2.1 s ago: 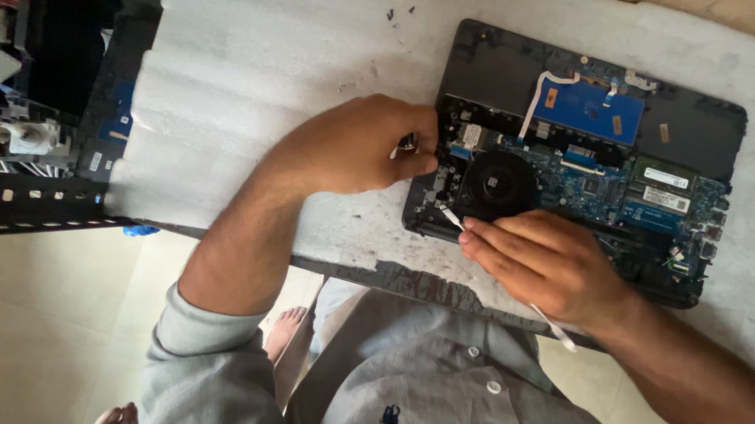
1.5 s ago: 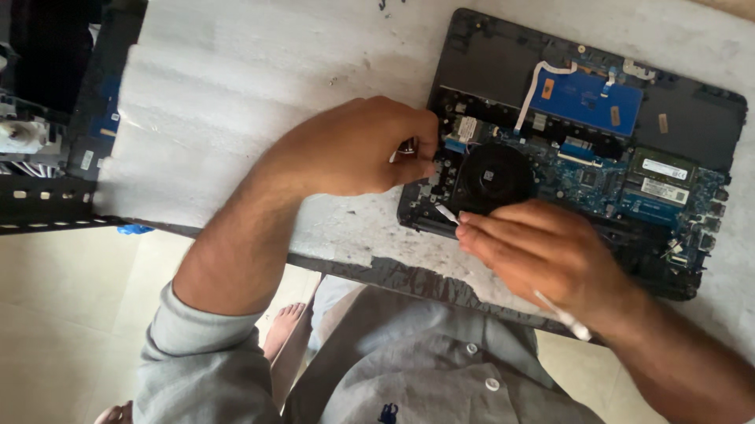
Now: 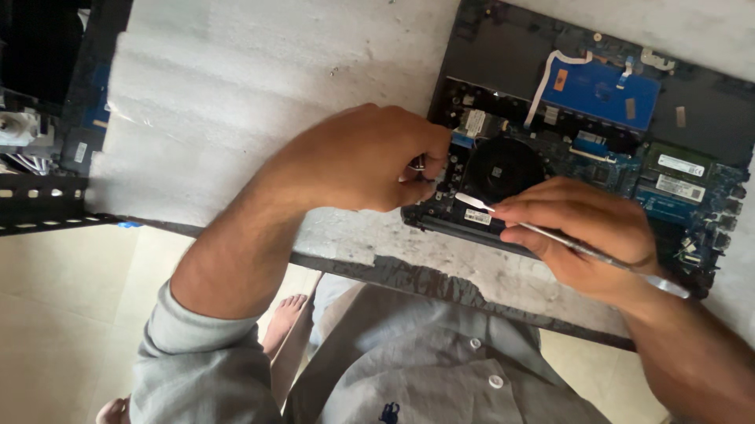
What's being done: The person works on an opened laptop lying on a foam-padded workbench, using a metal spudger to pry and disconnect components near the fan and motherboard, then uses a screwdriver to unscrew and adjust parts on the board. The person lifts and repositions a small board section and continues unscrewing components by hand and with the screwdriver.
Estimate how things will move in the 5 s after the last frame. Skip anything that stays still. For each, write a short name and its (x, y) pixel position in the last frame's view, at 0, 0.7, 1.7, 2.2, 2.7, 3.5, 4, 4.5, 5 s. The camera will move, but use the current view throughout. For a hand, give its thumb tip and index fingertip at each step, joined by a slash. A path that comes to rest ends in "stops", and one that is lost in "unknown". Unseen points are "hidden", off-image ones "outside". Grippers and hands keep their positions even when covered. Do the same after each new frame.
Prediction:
metal spudger: (566, 241) (554, 144) (502, 116) (465, 113) (472, 115) (481, 111) (549, 90) (492, 91) (452, 194)
small blue USB circuit board: (416, 165) (412, 161) (409, 167) (408, 167) (411, 175) (408, 184) (423, 202) (411, 194) (380, 141)
left hand: (423, 192)/(423, 174) (426, 187)/(416, 169) (429, 189)/(414, 168) (427, 189)/(417, 174) (430, 204)/(416, 186) (421, 211)/(429, 203) (428, 226)/(422, 209) (422, 216)/(413, 204) (394, 150)/(392, 142)
right hand: (507, 237)/(508, 213) (487, 184)/(496, 149) (461, 161)/(477, 120) (440, 160)/(446, 133) (445, 167)/(442, 140) (451, 162)/(455, 139) (518, 108)/(528, 89) (490, 139)/(496, 143) (458, 216)/(455, 199)

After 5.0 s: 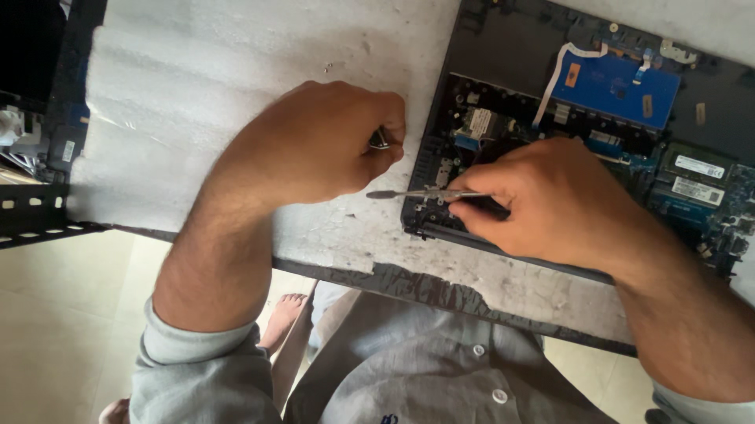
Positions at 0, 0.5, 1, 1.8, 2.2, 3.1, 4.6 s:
metal spudger: (454, 194) (447, 206) (452, 209) (456, 206) (453, 208) (448, 216) (601, 160)
small blue USB circuit board: (379, 140) (394, 170) (415, 173) (410, 170) (402, 172) (401, 164) (381, 186)
left hand: (394, 150)/(391, 140) (407, 208)/(403, 184) (423, 217)/(407, 178) (423, 211)/(401, 176) (416, 214)/(399, 179) (419, 189)/(398, 175) (420, 207)/(412, 180)
right hand: (460, 217)/(457, 199) (451, 213)/(461, 203) (459, 215)/(447, 199) (458, 211)/(453, 195) (458, 208)/(463, 193) (458, 219)/(459, 206) (516, 179)/(489, 171)

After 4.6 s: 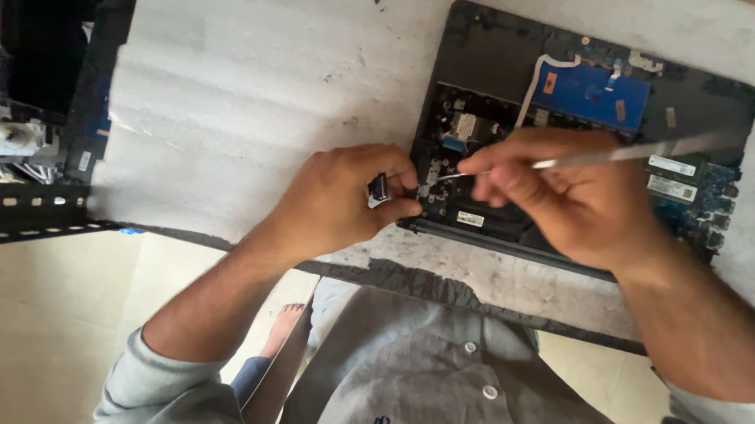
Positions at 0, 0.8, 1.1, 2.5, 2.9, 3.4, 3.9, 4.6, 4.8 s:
metal spudger: (578, 159) (541, 197) (534, 203) (539, 194) (537, 208) (529, 195) (524, 217) (529, 188) (530, 191)
small blue USB circuit board: (377, 188) (378, 188) (378, 188) (387, 180) (385, 178) (384, 177) (384, 176) (387, 170) (389, 165)
right hand: (501, 178)/(477, 172) (466, 212)/(457, 199) (464, 219)/(454, 204) (473, 207)/(464, 193) (463, 217)/(461, 200) (461, 200)/(456, 188) (449, 220)/(444, 201) (457, 199)/(454, 187) (457, 202)/(454, 188)

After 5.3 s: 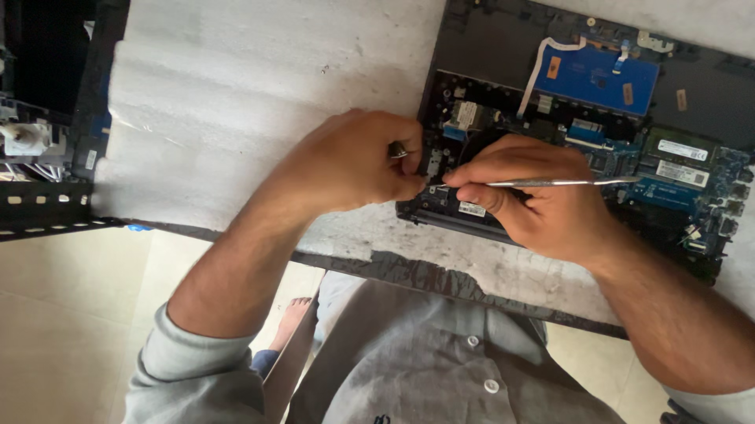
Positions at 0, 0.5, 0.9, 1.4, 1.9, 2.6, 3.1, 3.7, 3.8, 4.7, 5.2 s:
metal spudger: (533, 183) (541, 204) (532, 213) (551, 192) (558, 192) (534, 195) (537, 188) (576, 145) (567, 149) (496, 87) (502, 82)
small blue USB circuit board: (396, 151) (402, 149) (401, 151) (402, 149) (397, 149) (396, 156) (395, 148) (400, 157) (399, 166) (404, 170) (404, 175)
left hand: (416, 189)/(404, 172) (423, 186)/(406, 169) (422, 187)/(406, 170) (424, 190)/(407, 172) (426, 192)/(402, 176) (423, 196)/(405, 172) (422, 183)/(407, 166) (425, 185)/(431, 165) (425, 187)/(438, 175) (426, 192)/(442, 183) (427, 191)/(444, 187)
right hand: (460, 196)/(455, 179) (458, 216)/(451, 203) (482, 208)/(451, 208) (478, 200)/(467, 186) (478, 209)/(470, 196) (458, 205)/(451, 185) (461, 198)/(456, 182) (493, 165)/(485, 156) (488, 171)/(483, 161) (460, 137)/(463, 119) (473, 133)/(469, 122)

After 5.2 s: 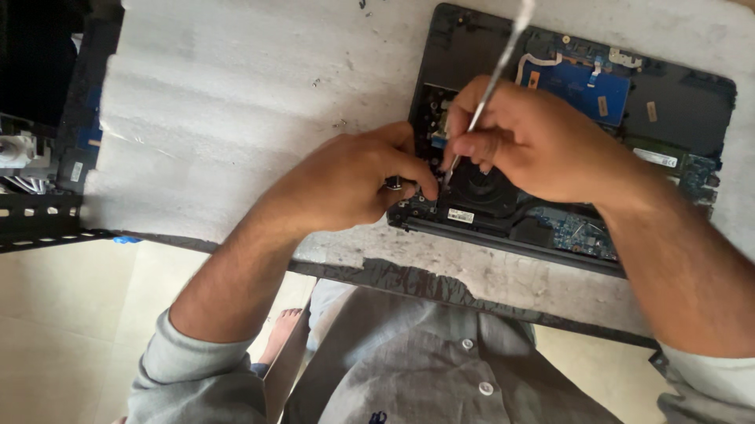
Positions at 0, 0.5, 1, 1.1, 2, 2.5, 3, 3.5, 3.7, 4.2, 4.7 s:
metal spudger: (486, 94) (507, 114) (514, 116) (515, 118) (505, 142) (529, 119) (515, 124) (656, 103) (701, 129) (723, 135) (710, 137)
small blue USB circuit board: (394, 184) (391, 187) (387, 180) (385, 179) (392, 168) (392, 164) (396, 160) (394, 151) (394, 145) hidden hidden
left hand: (416, 199)/(433, 195) (413, 197)/(430, 199) (412, 194)/(421, 184) (410, 195)/(418, 187) (415, 193)/(407, 173) (417, 191)/(406, 168) (422, 192)/(409, 164) (420, 191)/(404, 155) (417, 190)/(402, 145) (418, 179)/(414, 111) (376, 87)/(393, 50)
right hand: (459, 143)/(455, 132) (463, 163)/(468, 150) (462, 160)/(471, 148) (460, 161)/(469, 149) (445, 179)/(457, 175) (467, 153)/(479, 148) (453, 166)/(464, 159) (564, 136)/(572, 129) (606, 148)/(611, 145) (687, 125)/(684, 139) (676, 132)/(669, 141)

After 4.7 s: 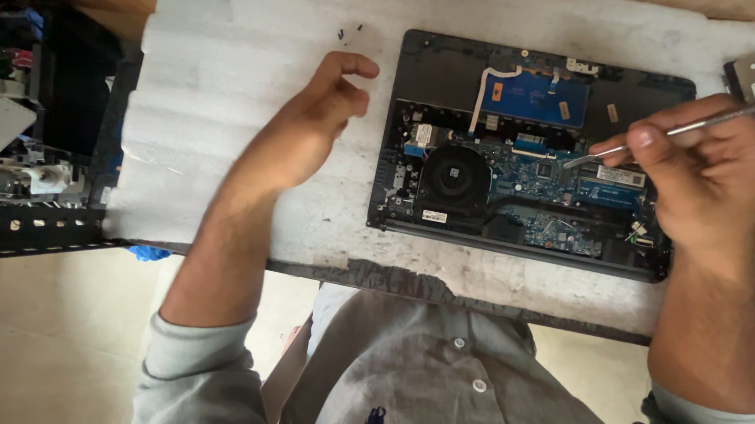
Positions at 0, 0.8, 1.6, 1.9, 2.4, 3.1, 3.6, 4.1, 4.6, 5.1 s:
metal spudger: (667, 133) (734, 169) (699, 161) stops
small blue USB circuit board: hidden (398, 159) (401, 144) (403, 140) (396, 141) stops
left hand: (359, 106)/(374, 73) (402, 132)/(406, 121) (401, 106)/(400, 97) (402, 102)/(401, 93) (396, 102)/(397, 93) stops
right hand: (640, 131)/(639, 141) (684, 146)/(686, 138) (446, 253)/(431, 218) (420, 240)/(407, 216) (419, 239)/(403, 218) (425, 235)/(413, 214) (420, 240)/(409, 213) (419, 244)/(410, 216) (424, 237)/(415, 205) (422, 244)/(401, 214)

